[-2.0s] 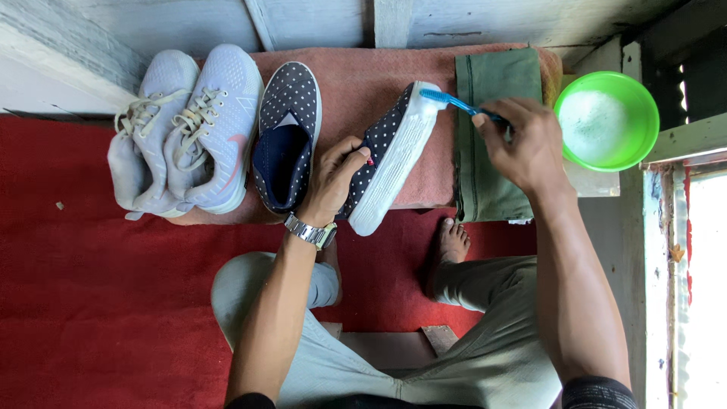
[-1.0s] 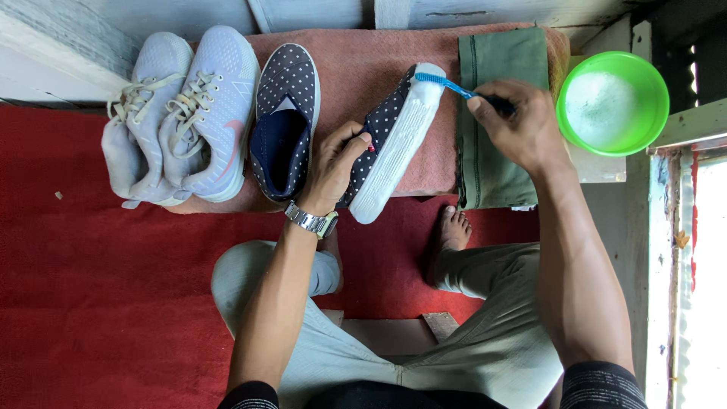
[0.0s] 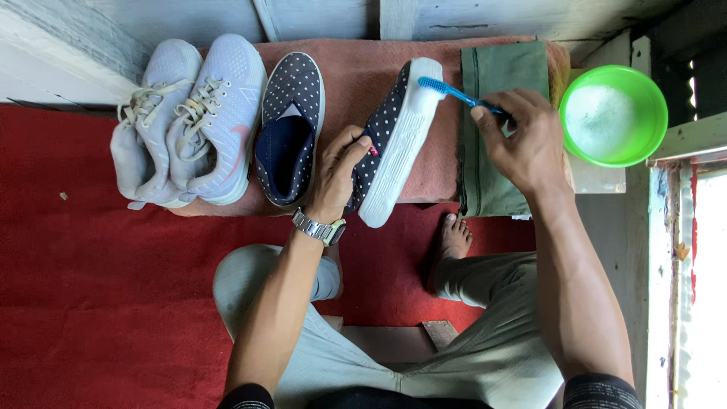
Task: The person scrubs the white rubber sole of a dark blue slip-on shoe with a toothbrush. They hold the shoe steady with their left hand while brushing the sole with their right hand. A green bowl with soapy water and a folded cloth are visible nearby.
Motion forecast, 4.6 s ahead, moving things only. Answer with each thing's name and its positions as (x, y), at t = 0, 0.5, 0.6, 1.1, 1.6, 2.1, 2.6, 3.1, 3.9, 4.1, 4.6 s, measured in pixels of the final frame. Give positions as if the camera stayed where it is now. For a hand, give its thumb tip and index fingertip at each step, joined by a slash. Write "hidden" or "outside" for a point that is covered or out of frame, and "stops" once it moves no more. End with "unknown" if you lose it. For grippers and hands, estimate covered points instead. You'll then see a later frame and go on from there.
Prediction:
navy polka-dot slip-on shoe: (394, 141) (393, 134) (391, 132) (388, 127) (389, 128) (388, 128) (388, 129) (388, 128) (389, 126) (389, 125) (380, 124)
blue toothbrush: (466, 99) (445, 119) (446, 115) (436, 128) (431, 145) (440, 131) (433, 155) (432, 140) (449, 142) (439, 155) (444, 139)
left hand: (366, 138)/(373, 148) (364, 134)/(371, 144) (362, 133)/(369, 144) (359, 126)/(368, 136) (362, 126)/(370, 134) (361, 128)/(370, 134) (361, 129)/(370, 135) (361, 130)/(371, 136) (363, 132)/(370, 144) (361, 132)/(371, 140) (354, 123)/(364, 119)
right hand: (479, 108)/(481, 108) (459, 124)/(462, 120) (462, 122)/(466, 117) (450, 134)/(452, 127) (449, 147)/(441, 141) (454, 139)/(452, 131) (453, 162)/(447, 157) (449, 148)/(446, 137) (468, 151)/(461, 143) (461, 159)/(447, 156) (455, 151)/(451, 148)

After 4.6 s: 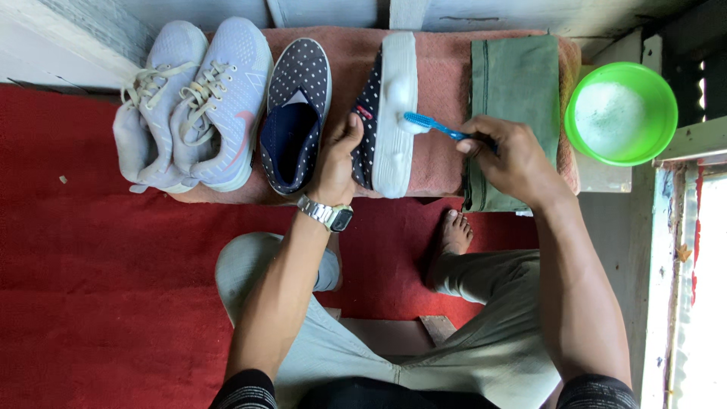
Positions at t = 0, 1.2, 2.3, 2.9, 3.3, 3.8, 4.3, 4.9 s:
navy polka-dot slip-on shoe: (387, 116) (399, 115) (395, 114) (405, 136) (400, 142) stops
blue toothbrush: (451, 133) (441, 156) (438, 181) (454, 145) (469, 130) (467, 115) (470, 110) (474, 105)
left hand: (361, 113)/(371, 110) (377, 119)/(389, 112) (372, 119)/(386, 122) (377, 138)/(384, 153) (374, 139)/(382, 153) (364, 134)/(371, 139) (368, 132)/(372, 147) (371, 133)/(370, 152)
right hand: (462, 145)/(457, 142) (460, 164)/(451, 158) (457, 183)/(449, 181) (470, 152)/(471, 148) (481, 141)/(483, 137) (482, 130)/(480, 125) (482, 128)/(484, 120) (488, 120)/(487, 113)

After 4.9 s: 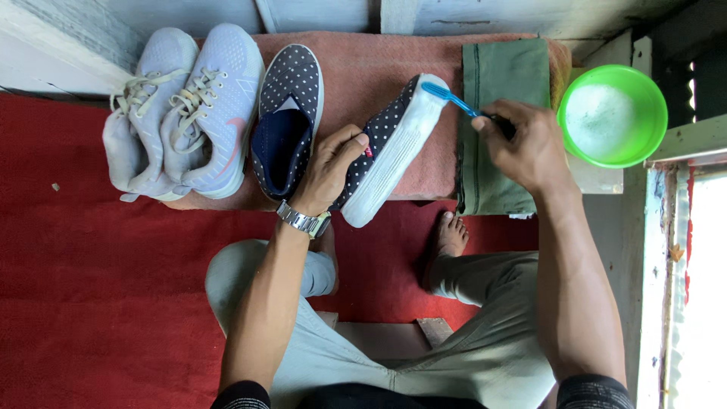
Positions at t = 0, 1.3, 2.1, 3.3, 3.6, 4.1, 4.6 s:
blue toothbrush: (466, 108) (457, 109) (460, 111) (470, 105) (480, 82) (454, 116) (465, 99)
left hand: (363, 138)/(363, 157) (366, 132)/(370, 147) (368, 134)/(369, 152) (373, 136)/(373, 154) (366, 133)/(369, 148) (366, 132)/(369, 146) (358, 127)/(362, 139)
right hand: (480, 123)/(479, 115) (467, 115)/(471, 128) (473, 117)/(476, 127) (482, 107)/(482, 116) (490, 91)/(492, 105) (467, 128)/(465, 142) (470, 120)/(464, 136)

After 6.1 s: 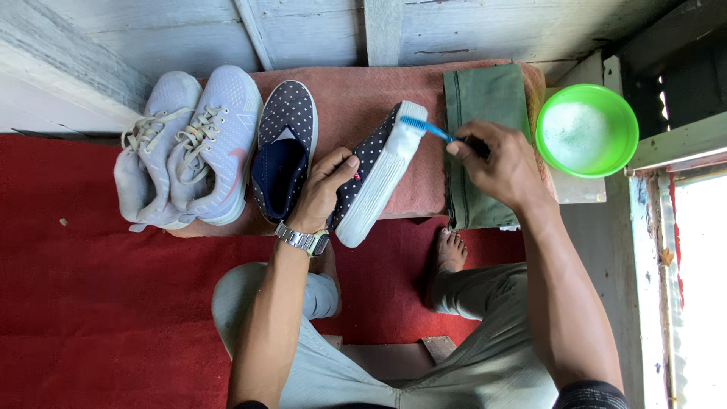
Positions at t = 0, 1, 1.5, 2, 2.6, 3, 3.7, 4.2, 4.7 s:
blue toothbrush: (443, 135) (440, 137) (454, 119) (450, 123) (446, 127) (438, 129) (431, 145) (432, 139) (428, 136)
left hand: (356, 158)/(356, 172) (358, 165)/(359, 175) (355, 162)/(365, 172) (354, 164)/(364, 177) (359, 162)/(374, 165) (349, 163)/(360, 166) (360, 159)/(371, 159) (356, 154)/(369, 154) (355, 148)/(369, 146)
right hand: (451, 146)/(455, 138) (451, 147)/(452, 145) (465, 133)/(470, 132) (459, 132)/(461, 127) (457, 136)/(461, 131) (447, 138)/(453, 134) (438, 156)/(443, 148) (442, 147)/(448, 143) (437, 142)/(442, 140)

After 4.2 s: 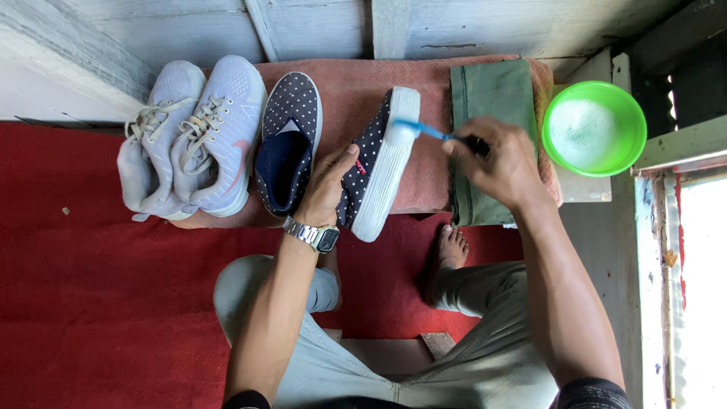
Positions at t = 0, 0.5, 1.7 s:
blue toothbrush: (437, 134) (434, 130) (426, 150)
right hand: (448, 142)/(454, 138) (443, 137)/(448, 135) (438, 157)/(443, 155)

